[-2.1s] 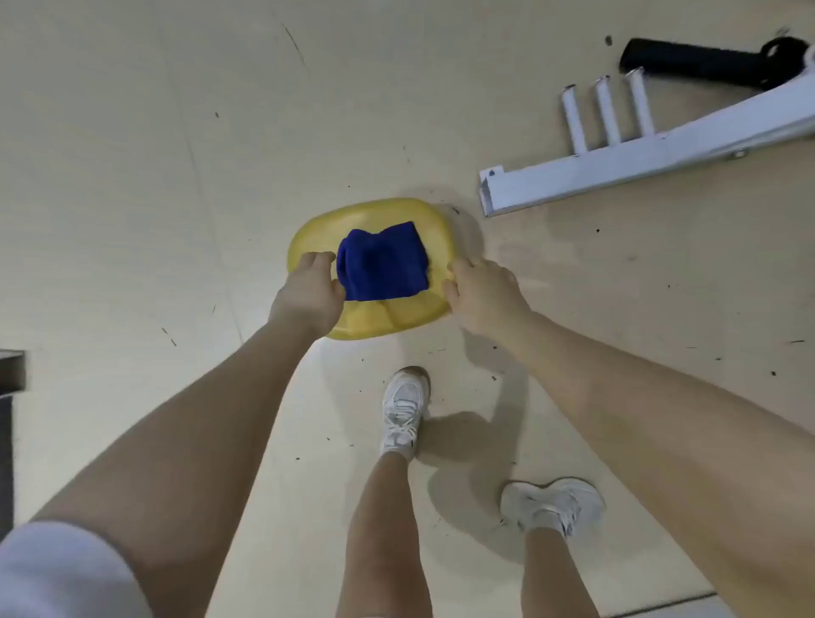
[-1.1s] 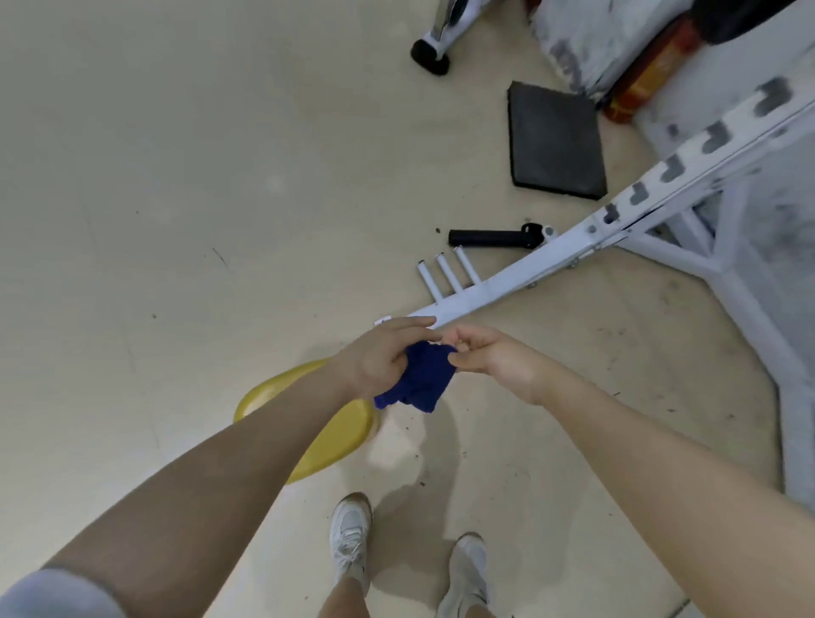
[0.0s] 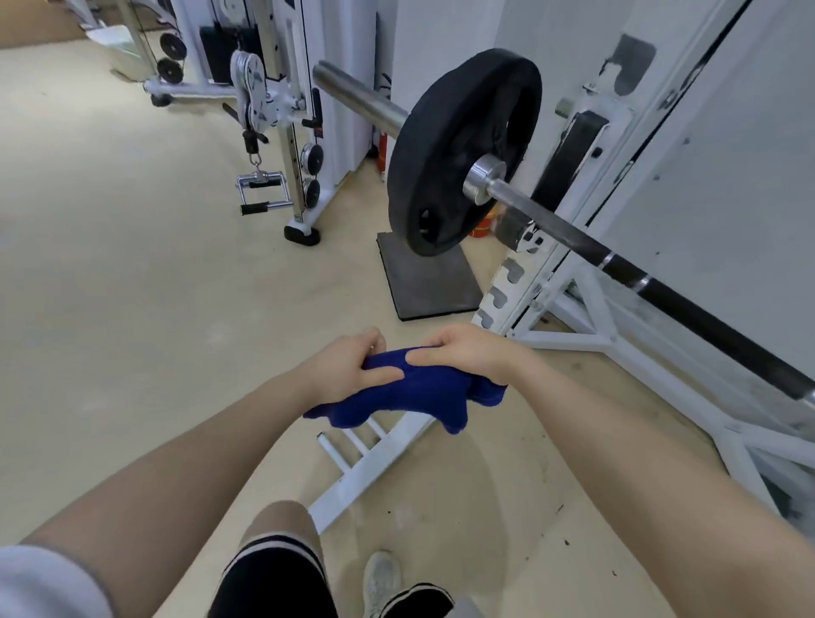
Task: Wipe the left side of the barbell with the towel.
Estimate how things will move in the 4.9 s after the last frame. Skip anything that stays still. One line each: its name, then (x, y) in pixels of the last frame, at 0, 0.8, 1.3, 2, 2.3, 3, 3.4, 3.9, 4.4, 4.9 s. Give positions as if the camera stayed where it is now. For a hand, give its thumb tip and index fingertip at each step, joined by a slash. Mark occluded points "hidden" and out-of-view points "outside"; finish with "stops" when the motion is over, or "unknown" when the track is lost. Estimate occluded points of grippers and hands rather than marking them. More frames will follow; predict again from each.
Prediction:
blue towel: (410, 391) (266, 169) (292, 75) (314, 85) (334, 78) (343, 84) (343, 102) (351, 118) (385, 126) (396, 130)
left hand: (400, 365)/(380, 363) (244, 161)/(265, 172) (266, 60)/(267, 67) (310, 69)/(328, 61) (310, 72)/(337, 63) (327, 67)/(342, 73) (328, 71)/(340, 74) (328, 76)/(340, 71) (350, 86)/(369, 79) (344, 121)/(367, 101)
right hand: (403, 354)/(417, 370) (291, 133)/(286, 135) (321, 33)/(326, 57) (319, 31)/(321, 62) (328, 66)/(339, 87) (351, 61)/(356, 93) (367, 70)/(366, 101) (381, 84)/(376, 104) (389, 97)/(400, 123) (395, 102)/(398, 126)

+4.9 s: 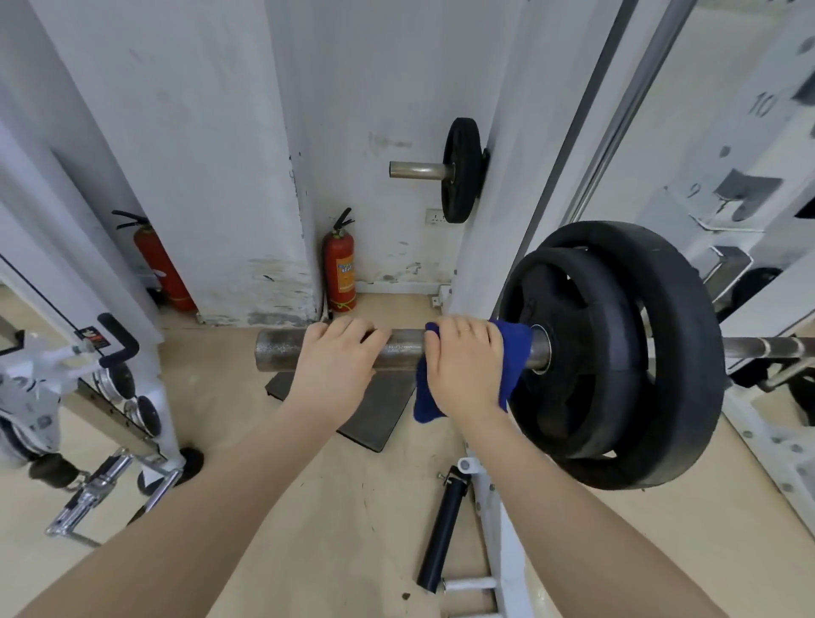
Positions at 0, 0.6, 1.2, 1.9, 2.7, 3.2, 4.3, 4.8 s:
blue towel: (474, 363) (457, 369) (426, 360) (271, 367) (279, 373) (401, 371) (310, 448) (313, 374)
left hand: (360, 391)/(375, 345) (363, 389)/(376, 342) (290, 334)/(269, 291) (212, 309)/(250, 319) (211, 313)/(238, 314) (311, 337)/(324, 311) (272, 332)/(287, 307) (280, 348)/(298, 318)
right hand: (437, 329)/(443, 347) (463, 318)/(473, 339) (410, 313)/(417, 334) (251, 326)/(274, 346) (254, 329)/(292, 341) (402, 324)/(420, 332) (339, 396)/(344, 402) (345, 356)/(327, 339)

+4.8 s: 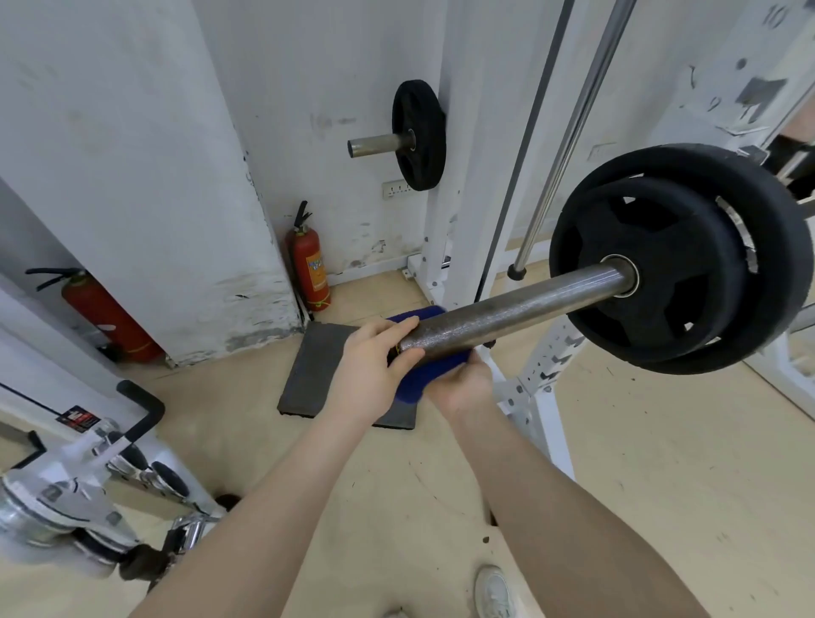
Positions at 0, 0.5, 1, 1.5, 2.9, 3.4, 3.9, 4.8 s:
blue towel: (428, 363) (455, 360) (472, 353) (486, 342) (586, 316) (575, 308) (529, 320) (409, 377)
left hand: (417, 345)/(416, 311) (421, 348)/(421, 313) (422, 349)/(421, 315) (417, 349)/(416, 316) (505, 329)/(495, 295) (509, 323)/(496, 288) (425, 322)/(402, 299) (286, 334)/(318, 336)
right hand: (455, 336)/(428, 326) (449, 351)/(460, 352) (493, 331)/(484, 330) (458, 318)/(481, 290) (555, 283)/(542, 274) (548, 248)/(539, 272) (499, 259)/(501, 286) (345, 347)/(376, 362)

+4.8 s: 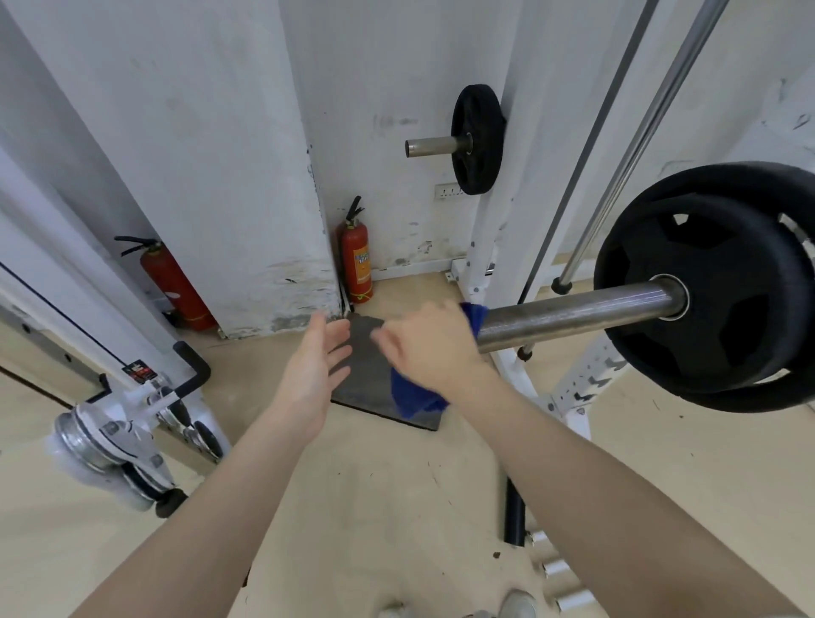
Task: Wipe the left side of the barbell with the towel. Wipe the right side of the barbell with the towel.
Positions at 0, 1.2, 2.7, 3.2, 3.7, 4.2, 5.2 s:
blue towel: (430, 370) (507, 311) (486, 395) (535, 361) (633, 334) (649, 392) outside
left hand: (320, 313)/(349, 320) (369, 319)/(394, 317) (430, 325)/(432, 299) (432, 350)/(435, 316) (525, 335)/(539, 293) (590, 351)/(591, 309) outside
right hand: (373, 333)/(401, 351) (519, 277)/(519, 292) (523, 354)/(500, 374) (554, 358)/(544, 344) (636, 323)/(647, 326) (669, 365)/(638, 353) outside

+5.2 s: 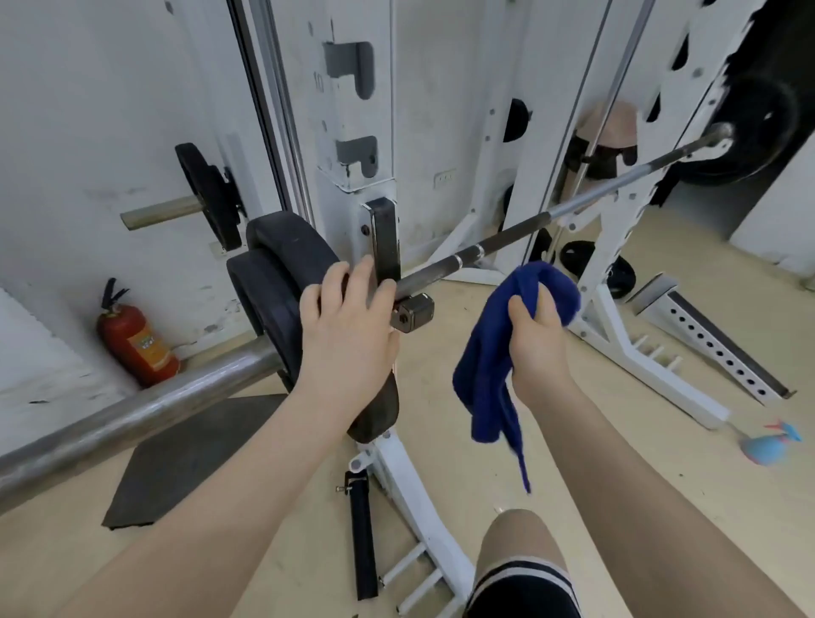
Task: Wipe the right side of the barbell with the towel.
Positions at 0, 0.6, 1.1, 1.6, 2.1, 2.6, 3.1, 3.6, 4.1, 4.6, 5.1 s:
blue towel: (503, 347) (391, 336) (389, 337) (483, 262) (408, 271) (427, 301) (443, 304) (479, 290) (467, 289) (488, 281) (510, 244)
left hand: (378, 337)/(375, 297) (353, 303)/(326, 260) (341, 327)/(340, 299) (398, 324)/(381, 279) (394, 311)/(378, 278) (398, 292)/(378, 287) (407, 289)/(385, 276) (377, 304)/(374, 285) (378, 297)/(380, 290) (470, 264)/(464, 243) (465, 257)/(459, 249)
right hand: (517, 296)/(520, 277) (348, 308)/(343, 302) (369, 309)/(350, 302) (487, 213)/(480, 213) (412, 286)/(412, 284) (423, 294)/(422, 273) (422, 306)/(419, 293) (463, 256)/(451, 246) (488, 262)/(466, 239) (505, 278)/(478, 243) (513, 222)/(492, 229)

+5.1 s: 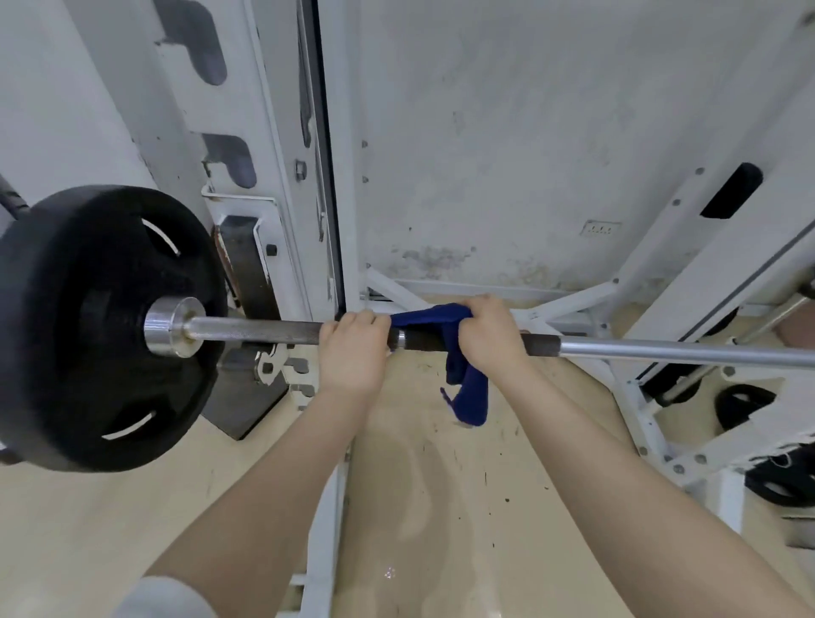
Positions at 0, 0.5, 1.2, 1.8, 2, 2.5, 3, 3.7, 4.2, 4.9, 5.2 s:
blue towel: (458, 350) (399, 366) (427, 378) (478, 376) (457, 377) (583, 374) (619, 371) (616, 353) (620, 370) (666, 375) (647, 335)
left hand: (374, 335)/(381, 321) (379, 332)/(383, 314) (380, 338)/(381, 319) (382, 333)/(382, 320) (385, 331)/(379, 326) (513, 336)/(515, 310) (529, 342)/(534, 315) (597, 352)/(585, 318) (585, 354)/(573, 339) (615, 319)/(625, 311) (591, 294)/(609, 294)
right hand: (476, 325)/(450, 319) (401, 328)/(402, 309) (413, 308)/(421, 323) (479, 319)/(479, 325) (474, 327)/(477, 334) (555, 340)/(552, 348) (643, 327)/(629, 344) (616, 369)/(623, 342) (662, 384)/(664, 345) (677, 366)/(660, 310) (671, 305)/(674, 293)

